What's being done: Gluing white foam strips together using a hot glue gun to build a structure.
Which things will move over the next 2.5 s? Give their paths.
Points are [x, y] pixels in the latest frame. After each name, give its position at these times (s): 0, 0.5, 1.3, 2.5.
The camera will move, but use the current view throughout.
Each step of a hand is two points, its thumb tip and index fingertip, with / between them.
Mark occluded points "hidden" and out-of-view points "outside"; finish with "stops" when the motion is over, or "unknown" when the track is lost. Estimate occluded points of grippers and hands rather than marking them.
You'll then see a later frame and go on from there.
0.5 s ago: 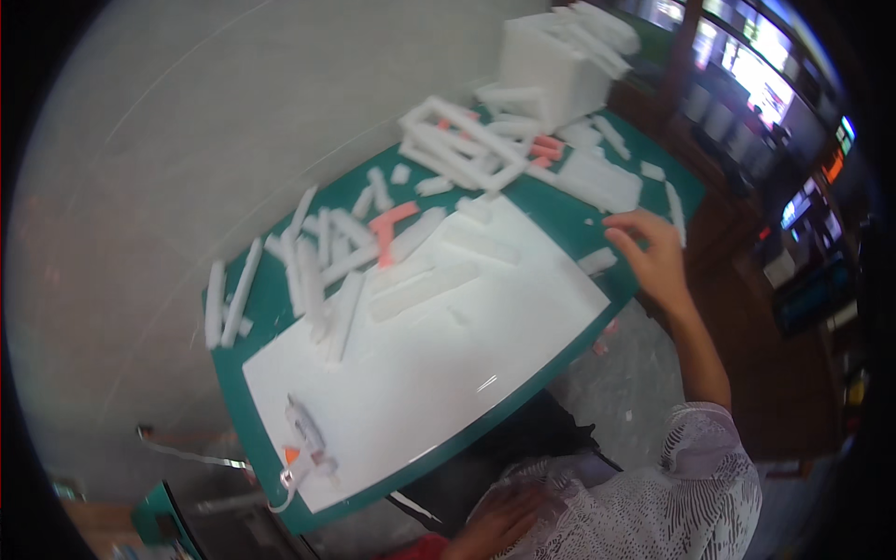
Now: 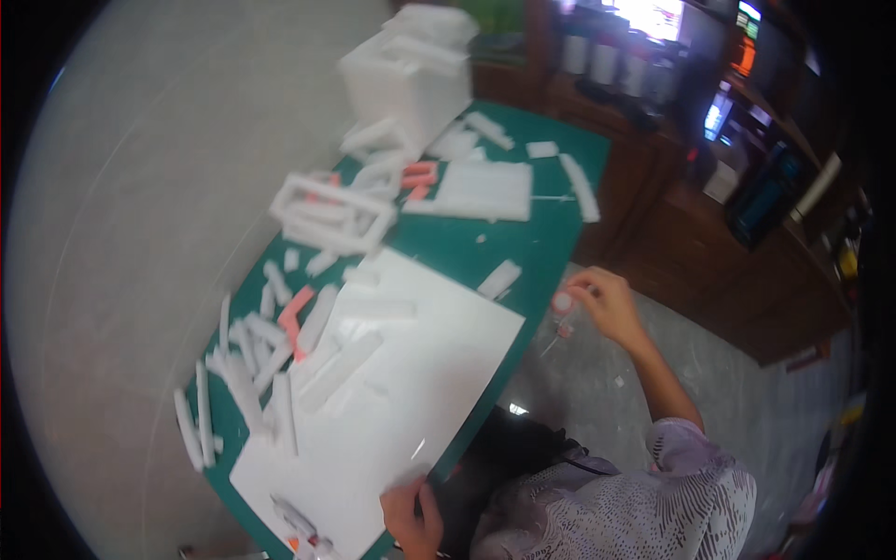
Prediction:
long white foam strip: [342, 371] [342, 371] [345, 397] [372, 410]
left hand: [428, 488]/[423, 476] [410, 518]/[402, 510] [421, 514]/[415, 508] [415, 508]/[405, 503]
right hand: [580, 292]/[579, 290] [524, 305]/[505, 288] [402, 375]/[382, 363] [332, 400]/[315, 400]

